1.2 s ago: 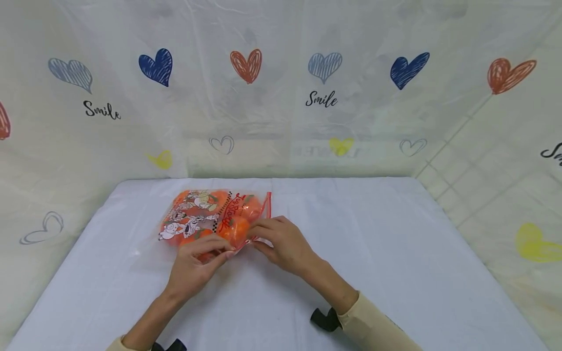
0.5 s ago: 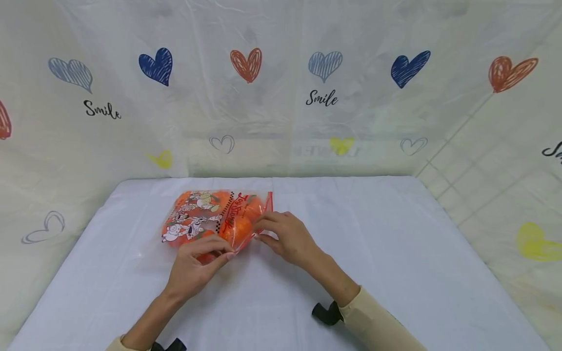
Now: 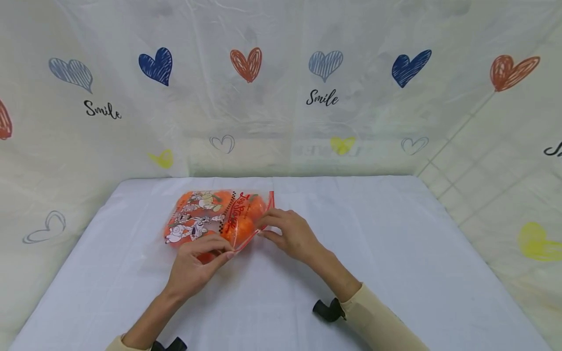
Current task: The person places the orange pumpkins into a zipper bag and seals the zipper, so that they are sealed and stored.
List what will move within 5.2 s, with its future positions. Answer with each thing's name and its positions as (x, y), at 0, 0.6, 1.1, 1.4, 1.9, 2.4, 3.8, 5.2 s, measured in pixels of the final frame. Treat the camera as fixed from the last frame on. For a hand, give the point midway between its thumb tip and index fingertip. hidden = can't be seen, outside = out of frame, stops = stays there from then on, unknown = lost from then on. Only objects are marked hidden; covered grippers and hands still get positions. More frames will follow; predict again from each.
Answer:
left hand: (240, 253) (243, 252) (253, 248) (254, 243) (250, 242) (249, 242) (246, 245) (246, 249)
right hand: (265, 233) (267, 230) (271, 227) (270, 228) (271, 230) (269, 230) (274, 222) (278, 212)

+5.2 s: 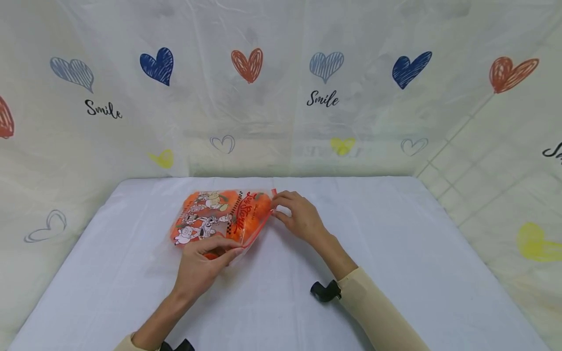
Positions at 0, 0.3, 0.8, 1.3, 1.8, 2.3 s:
right hand: (278, 213) (279, 211) (280, 209) (281, 207) (283, 205) (288, 201)

